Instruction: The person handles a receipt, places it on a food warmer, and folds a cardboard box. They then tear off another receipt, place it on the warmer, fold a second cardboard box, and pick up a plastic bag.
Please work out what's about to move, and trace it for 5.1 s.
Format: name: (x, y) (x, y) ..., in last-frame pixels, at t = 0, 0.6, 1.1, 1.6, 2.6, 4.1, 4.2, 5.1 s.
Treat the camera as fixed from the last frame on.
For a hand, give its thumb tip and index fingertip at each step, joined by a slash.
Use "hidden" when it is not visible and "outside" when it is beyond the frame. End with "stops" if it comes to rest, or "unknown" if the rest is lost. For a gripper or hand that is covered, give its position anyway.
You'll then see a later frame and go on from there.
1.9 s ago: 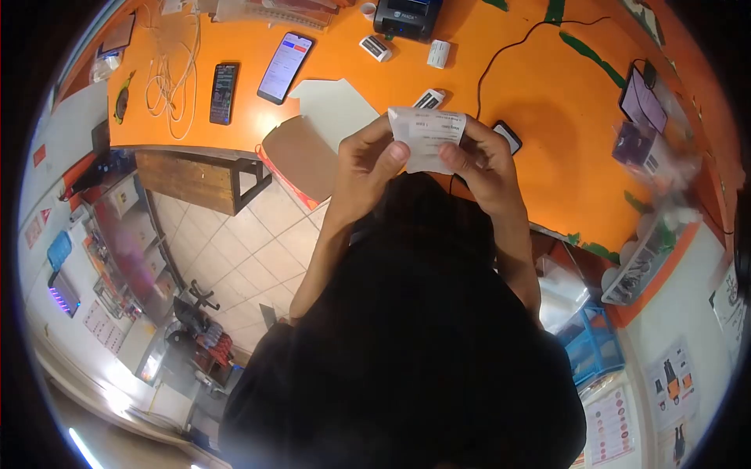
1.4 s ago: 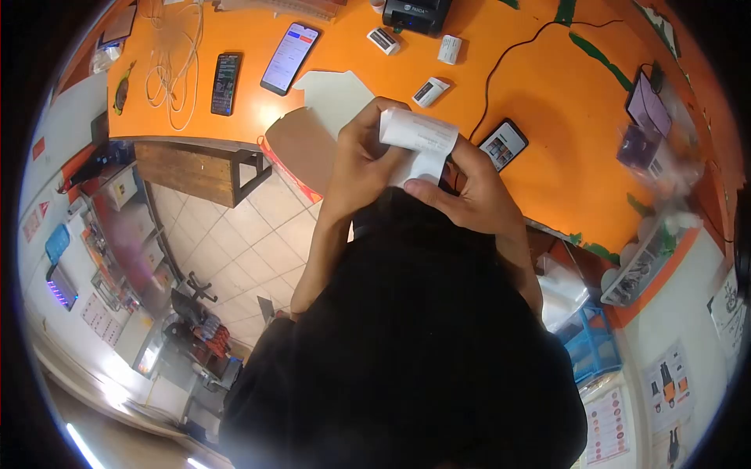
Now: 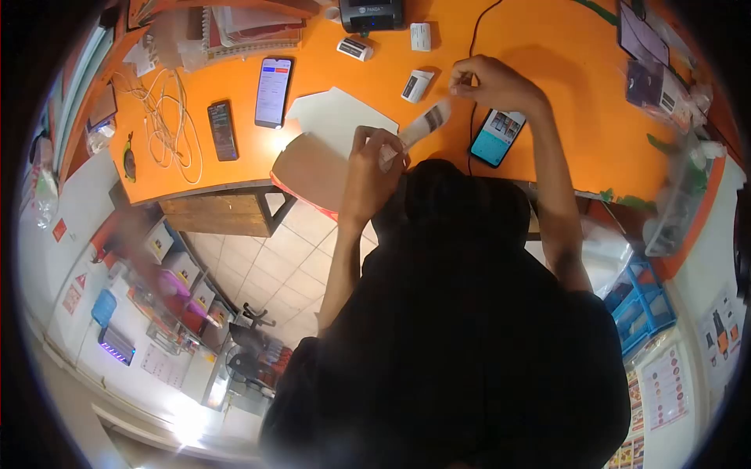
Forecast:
curled paper receipt: (417, 129) (361, 76) (385, 43) stops
curled paper receipt: (417, 86) (409, 71) (400, 108) (406, 115) stops
curled paper receipt: (420, 36) (420, 36) (420, 36) (421, 38) (434, 131) hidden (513, 77) (513, 77)
curled paper receipt: (354, 49) (354, 49) (354, 49) (354, 49) (354, 49) (353, 72) (345, 85) (389, 84)
left hand: (400, 157)/(393, 150) (355, 116)/(355, 110) (373, 116)/(376, 106) (410, 121)/(404, 113) (371, 126)/(372, 106) (356, 44)/(343, 40) (346, 47)/(339, 48) (382, 97)/(360, 79)
right hand: (450, 85)/(459, 82) (405, 92)/(403, 74) (404, 131)/(404, 103) (417, 42)/(419, 28) (438, 145)/(426, 121) (460, 54)/(473, 33) (463, 58)/(473, 40) (417, 86)/(420, 65)

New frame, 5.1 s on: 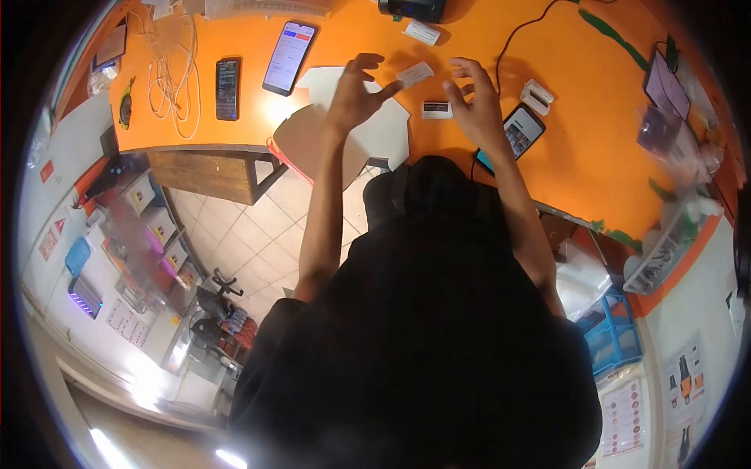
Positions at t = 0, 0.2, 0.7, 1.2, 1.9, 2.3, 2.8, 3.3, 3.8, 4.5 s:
curled paper receipt: (414, 74) (413, 70) (411, 103) (424, 106) (421, 118) (362, 88) (374, 73) (386, 59) stops
long printed receipt: hidden hidden hidden hidden hidden hidden (357, 49) (389, 152) (413, 145) (409, 169)
left hand: (404, 85)/(385, 62) (421, 80)/(405, 61) (403, 106)/(418, 80) (413, 120)/(410, 104) (410, 109)/(403, 116) (357, 75)/(350, 78) (314, 70)/(331, 54) (356, 120)/(344, 122) (292, 145)/(291, 148) (355, 189)/(337, 166)
right hand: (443, 82)/(451, 62) (458, 73)/(462, 58) (439, 108)/(437, 88) (459, 130)/(473, 104) (433, 93)/(435, 86) outside (363, 73)/(352, 66) (406, 167)/(421, 142) (493, 104)/(471, 103) (506, 115)/(527, 123)

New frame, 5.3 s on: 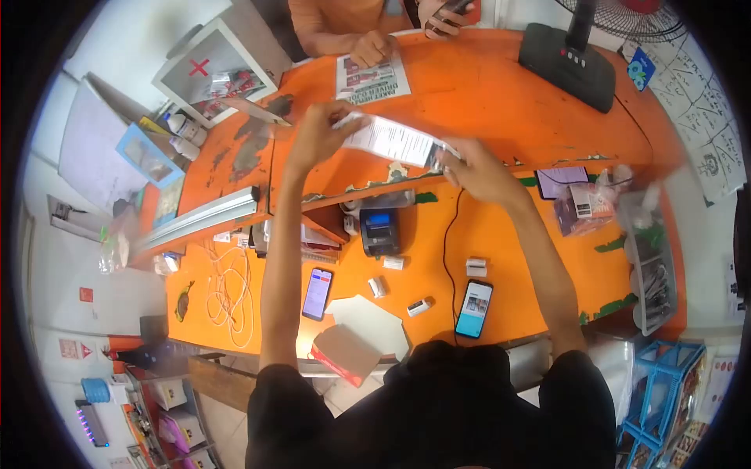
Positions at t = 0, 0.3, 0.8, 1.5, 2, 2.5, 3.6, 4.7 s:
long printed receipt: (395, 142) (398, 101) (425, 90) hidden hidden hidden hidden hidden
cardboard takeout box: (356, 342) (356, 342) (356, 342) (335, 372) (407, 465) outside outside hidden
left hand: (363, 125)/(360, 121) (346, 109)/(331, 90) (304, 340)/(284, 336) (294, 392)/(286, 374) (390, 468)/(408, 462) outside unknown
right hand: (444, 157)/(438, 162) (430, 102)/(435, 115) (424, 80)/(433, 94) (433, 380)/(431, 379) outside outside unknown

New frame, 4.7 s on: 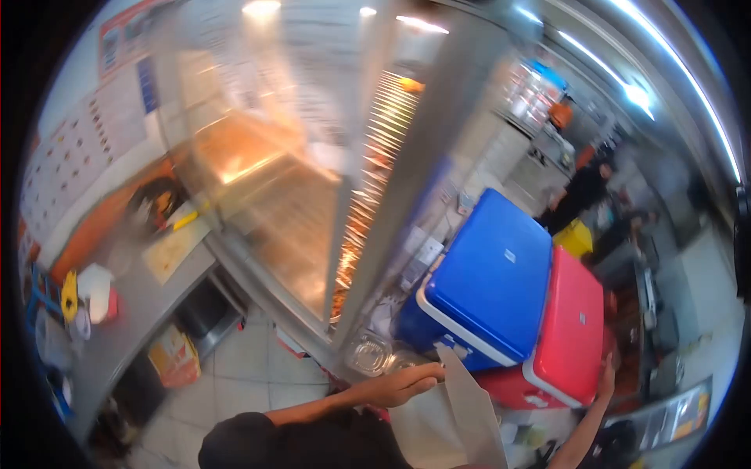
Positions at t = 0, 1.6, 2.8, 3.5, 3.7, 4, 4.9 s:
cardboard takeout box: (446, 422) hidden hidden (443, 350) (429, 368) (399, 402) (173, 440)
red cooler with hinged lid: (563, 334) (583, 340) (565, 348) stops
right hand: (611, 355)/(596, 357) (643, 299)/(650, 297) (663, 340)/(672, 341) (499, 359)/(495, 348) (503, 356)/(499, 346) (545, 336)/(546, 319) outside/(164, 460)

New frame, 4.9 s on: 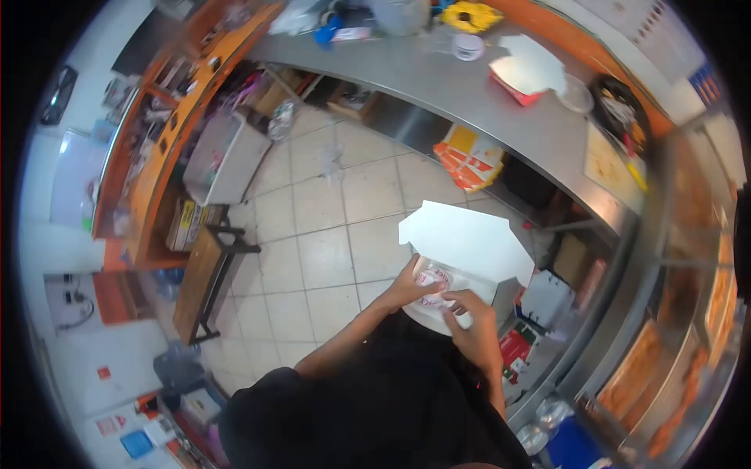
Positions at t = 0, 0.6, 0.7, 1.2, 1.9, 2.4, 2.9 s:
cardboard takeout box: (460, 272) (478, 107) (489, 105) (490, 84) (490, 84) (490, 84) hidden
round paper-wrapped food portion: (432, 285) (455, 122) (467, 115) (471, 94) (471, 94) (471, 94) hidden
clear plastic bag: (437, 45) (437, 45) (437, 45) (435, 35) (572, 170) (607, 254) (648, 233)
left hand: (442, 280)/(433, 254) (433, 103)/(434, 98) (426, 77)/(428, 74) (425, 31)/(426, 29) (566, 147)/(583, 151) (600, 215)/(606, 217) (647, 206)/(645, 230)
right hand: (443, 314)/(451, 298) (510, 124)/(511, 122) (513, 123)/(515, 124) (508, 110)/(519, 116) (565, 190)/(570, 197) (605, 220)/(607, 225) (643, 215)/(647, 218)

